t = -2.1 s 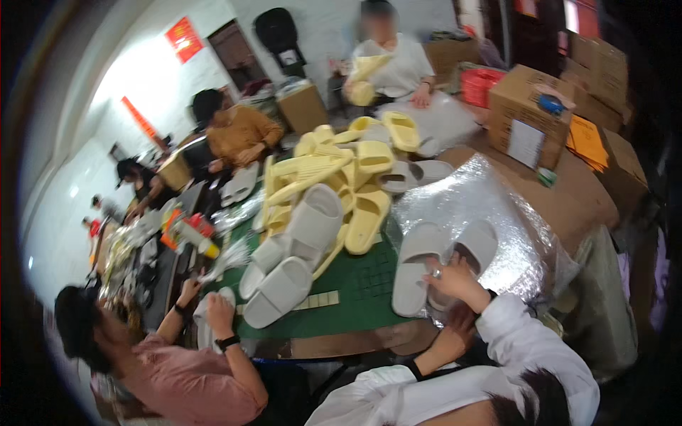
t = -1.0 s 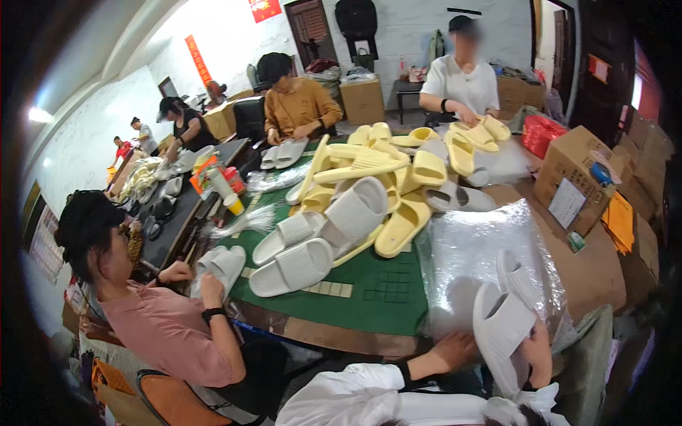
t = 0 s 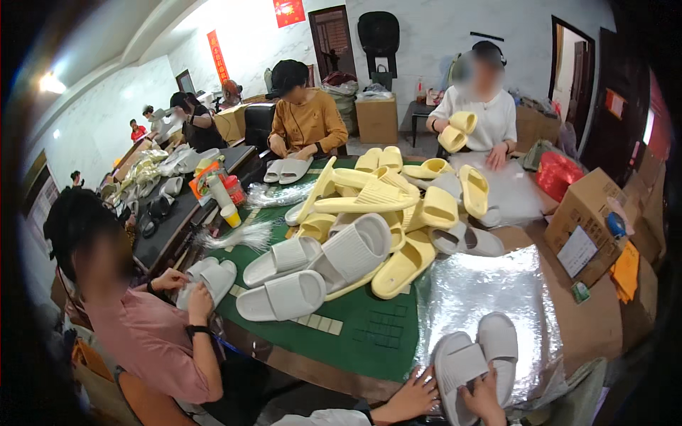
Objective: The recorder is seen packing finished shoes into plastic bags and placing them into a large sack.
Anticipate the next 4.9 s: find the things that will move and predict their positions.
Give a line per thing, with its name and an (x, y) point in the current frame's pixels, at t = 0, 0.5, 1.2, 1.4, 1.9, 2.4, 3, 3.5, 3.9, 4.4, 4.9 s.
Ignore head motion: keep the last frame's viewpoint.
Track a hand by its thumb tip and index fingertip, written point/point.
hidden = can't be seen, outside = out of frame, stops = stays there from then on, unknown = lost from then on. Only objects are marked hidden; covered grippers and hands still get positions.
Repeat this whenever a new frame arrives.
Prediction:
left hand: (437, 403)/(443, 385) (442, 410)/(447, 390) (431, 404)/(437, 385) (431, 401)/(436, 383) (431, 398)/(439, 378) (433, 397)/(440, 378) (432, 397)/(438, 379) (432, 397)/(439, 378) (432, 397)/(440, 378) (427, 393)/(426, 377) (426, 382)/(438, 369)
right hand: (458, 391)/(473, 368) (465, 392)/(471, 374) (451, 387)/(465, 372) (452, 384)/(467, 370) (451, 381)/(465, 366) (452, 379)/(466, 365) (452, 378)/(466, 366) (452, 379)/(466, 366) (451, 379)/(465, 366) (447, 375)/(456, 357) (476, 375)/(484, 353)

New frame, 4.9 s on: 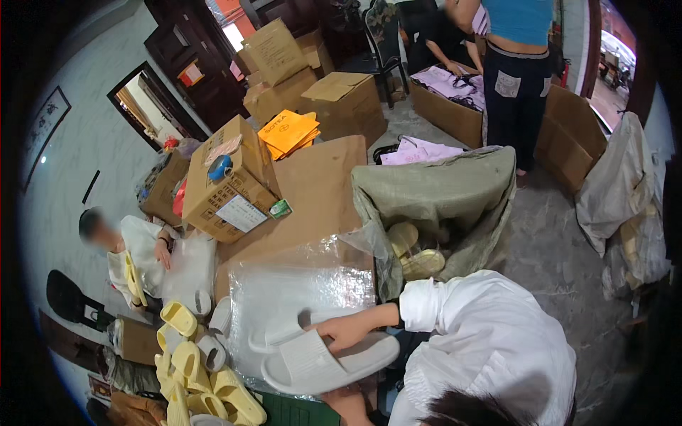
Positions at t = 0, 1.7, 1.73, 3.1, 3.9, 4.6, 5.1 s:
pair of light grey slippers: (325, 351) (369, 374) (369, 374) (302, 344) (314, 340) (308, 355) (310, 357)
left hand: (351, 377)/(336, 369) (329, 373)/(318, 363) (326, 374)/(315, 364) (387, 352)/(378, 336) (344, 385)/(333, 383) (361, 383)/(354, 382) (364, 382)/(361, 381)
right hand: (323, 357)/(303, 349) (407, 347)/(382, 357) (408, 344)/(384, 354) (342, 346)/(323, 335) (333, 366)/(314, 353) (348, 368)/(327, 363) (362, 356)/(332, 330)

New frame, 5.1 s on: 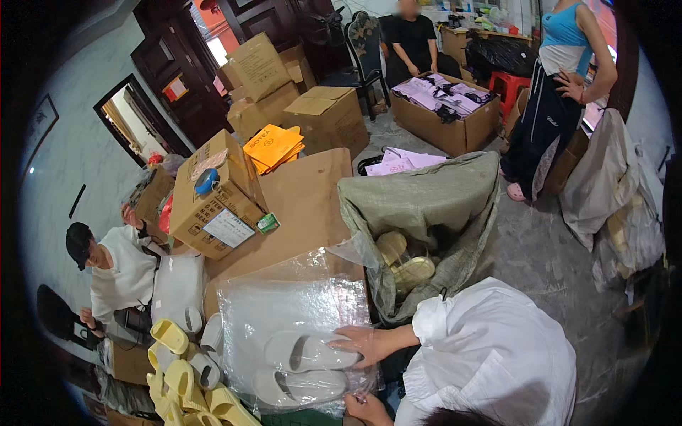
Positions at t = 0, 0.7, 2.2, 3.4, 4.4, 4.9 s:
pair of light grey slippers: (307, 368) (297, 370) (396, 251) (415, 230) (421, 238) (414, 267)
clear plastic bag: (298, 343) (297, 353) (399, 249) (421, 233) (426, 234) (416, 269)
left hand: (364, 391)/(360, 391) (327, 402)/(315, 399) (421, 305)/(416, 293) (429, 312)/(413, 296) (451, 319)/(450, 320) (445, 326)/(443, 322)
right hand: (359, 366)/(328, 341) (367, 376)/(382, 383) (435, 272)/(429, 253) (452, 227)/(444, 210) (444, 237)/(436, 230) (430, 277)/(437, 269)

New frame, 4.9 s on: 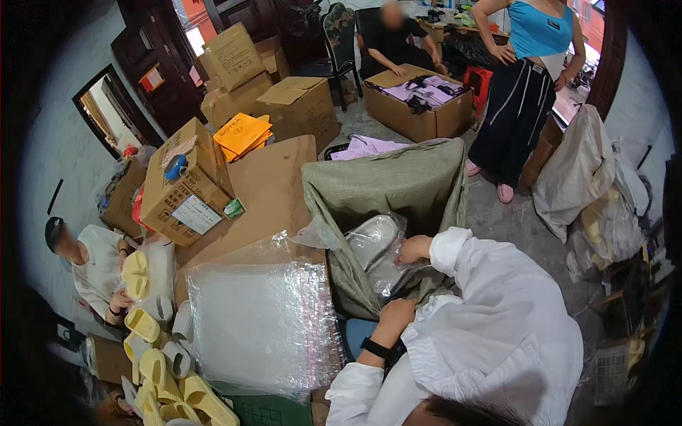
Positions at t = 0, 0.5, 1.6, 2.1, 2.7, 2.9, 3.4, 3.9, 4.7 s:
pair of light grey slippers: (378, 252) (377, 266) (388, 281) (371, 272) stops
clear plastic bag: (380, 255) (377, 268) (388, 281) (371, 272) stops
pair of light grey ribbed slippers: hidden hidden hidden hidden outside outside outside outside (210, 328)
left hand: (412, 311)/(410, 308) (415, 312)/(413, 306) (414, 315)/(411, 309) (412, 317)/(407, 313) (326, 358)/(300, 349) (341, 360)/(314, 352) (288, 390)/(260, 387) outside (214, 336)/(183, 333)
right hand: (395, 263)/(403, 255) (384, 277)/(387, 272) (368, 275)/(372, 274) (346, 270)/(349, 264) (310, 317)/(301, 308) (305, 350)/(291, 343) (316, 366)/(291, 353) (314, 369)/(290, 356) (316, 374)/(294, 361)

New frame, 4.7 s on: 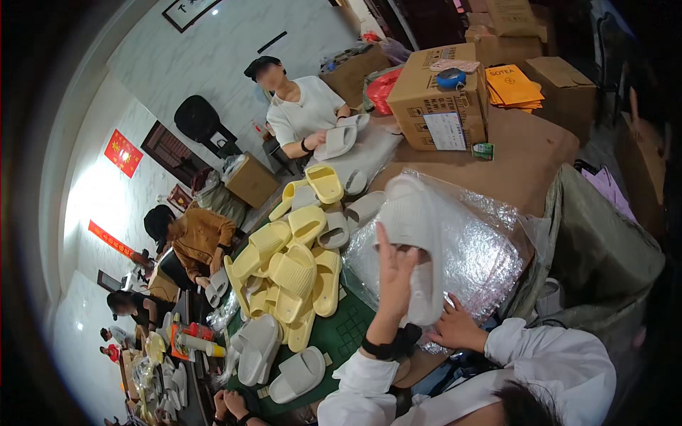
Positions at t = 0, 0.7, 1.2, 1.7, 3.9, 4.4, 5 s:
pair of light grey ribbed slippers: (412, 243) (447, 268) (451, 270) (452, 256) (439, 310) (473, 283) (483, 349)
clear plastic bag: (448, 256) (448, 256) (448, 256) (448, 256) (448, 256) (448, 256) (432, 265)
left hand: (409, 251)/(377, 226) (446, 318)/(433, 299) (446, 316)/(443, 297) (444, 321)/(422, 303) unknown
right hand: (429, 334)/(427, 311) (444, 338)/(445, 329) (458, 272)/(456, 249) (429, 292)/(425, 267) (450, 329)/(453, 294) (476, 300)/(477, 274) (518, 349)/(498, 339)

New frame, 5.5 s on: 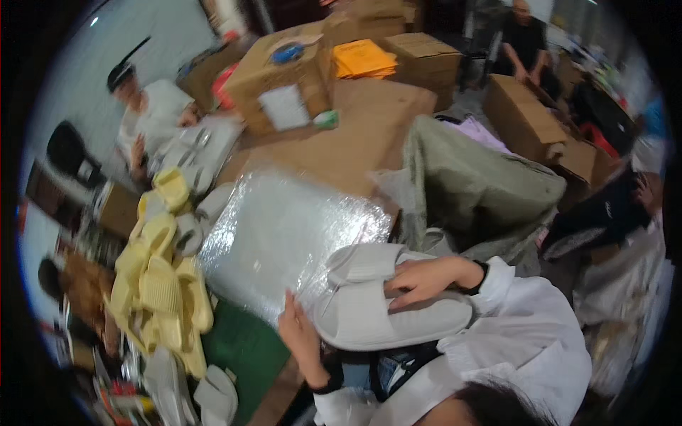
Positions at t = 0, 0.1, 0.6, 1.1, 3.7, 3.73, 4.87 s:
pair of light grey ribbed slippers: (382, 298) (380, 293) (360, 281) (324, 255) (373, 169) (375, 168) (355, 105)
clear plastic bag: (290, 245) (296, 245) (302, 248) (339, 247) (288, 272) (296, 270) (292, 266)
left hand: (301, 309)/(290, 293) (300, 312)/(290, 295) (332, 312)/(320, 290) (381, 323)/(383, 298) (306, 331)/(287, 329) (312, 326)/(290, 326) (335, 304)/(321, 297)
right hand: (394, 308)/(387, 297) (384, 307)/(385, 295) (351, 319)/(348, 305) (339, 302)/(327, 281) (387, 192)/(390, 166) (395, 192)/(397, 166) (390, 109)/(374, 99)

